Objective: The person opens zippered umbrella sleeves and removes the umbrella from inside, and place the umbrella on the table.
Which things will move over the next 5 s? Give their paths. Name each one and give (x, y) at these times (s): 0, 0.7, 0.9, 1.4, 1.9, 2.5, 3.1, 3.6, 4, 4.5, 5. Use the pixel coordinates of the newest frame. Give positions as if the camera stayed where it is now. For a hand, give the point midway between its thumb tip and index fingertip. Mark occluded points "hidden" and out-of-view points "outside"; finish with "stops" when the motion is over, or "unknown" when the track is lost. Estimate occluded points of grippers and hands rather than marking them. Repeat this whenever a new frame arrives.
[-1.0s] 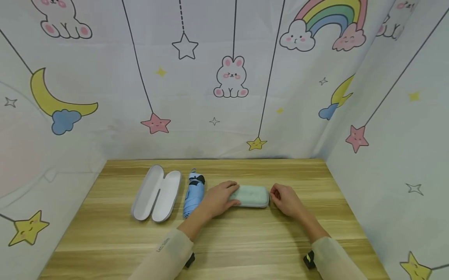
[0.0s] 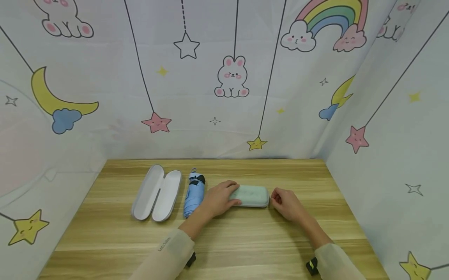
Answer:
right hand: (267, 199) (267, 202) (267, 203) (267, 204) (266, 206) (264, 207) (262, 208) (261, 208) (260, 207) (261, 203) (260, 203)

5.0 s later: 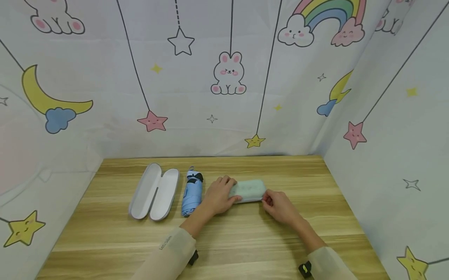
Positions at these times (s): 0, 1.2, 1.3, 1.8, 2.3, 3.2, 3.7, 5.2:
right hand: (258, 201) (253, 203) (252, 203) (249, 203) (247, 204) (243, 204) (239, 205) (239, 201)

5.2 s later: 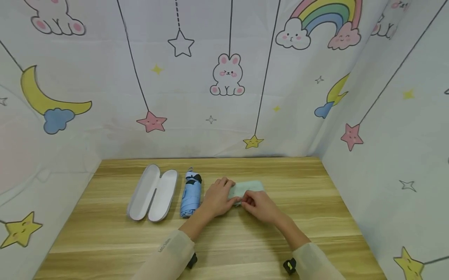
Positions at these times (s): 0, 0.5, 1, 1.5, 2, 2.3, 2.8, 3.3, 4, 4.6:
right hand: (238, 202) (249, 189) (251, 183) (251, 185) (251, 186) (253, 188) (250, 191) (246, 196) (241, 198) (241, 198)

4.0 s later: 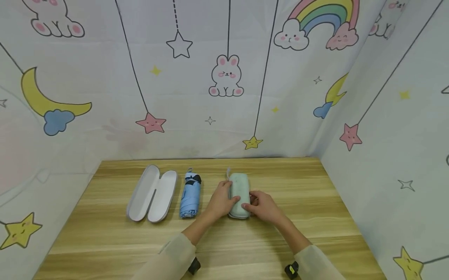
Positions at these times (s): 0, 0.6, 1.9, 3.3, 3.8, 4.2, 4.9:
left hand: (232, 187) (231, 187) (241, 189) (239, 191) (238, 188) (235, 186) (231, 183)
right hand: (241, 198) (241, 198) (246, 190) stops

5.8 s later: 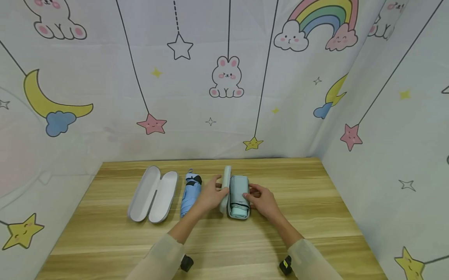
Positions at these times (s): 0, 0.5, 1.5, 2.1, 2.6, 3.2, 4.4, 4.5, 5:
mint green folded umbrella: (240, 197) (240, 197) (240, 197) (247, 196) (248, 196) (246, 195) (247, 192) (247, 191) (248, 189)
left hand: (221, 180) (215, 181) (213, 194) (213, 193) (213, 188) (219, 191) (219, 190) (218, 189) (216, 188)
right hand: (242, 188) (242, 189) (251, 188) (247, 188) (247, 190) (246, 187) (247, 183) (247, 182) (250, 179)

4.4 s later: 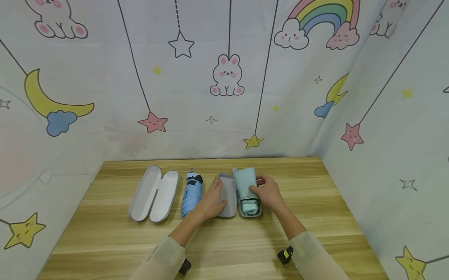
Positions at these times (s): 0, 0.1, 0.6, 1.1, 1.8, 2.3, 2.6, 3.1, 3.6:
mint green folded umbrella: (248, 191) (248, 190) (249, 187) (255, 184) (264, 183) (267, 184) (270, 186) (272, 192) (273, 193)
right hand: (248, 182) (248, 181) (250, 178) (256, 175) (264, 173) (268, 175) (270, 177) (272, 184) (273, 187)

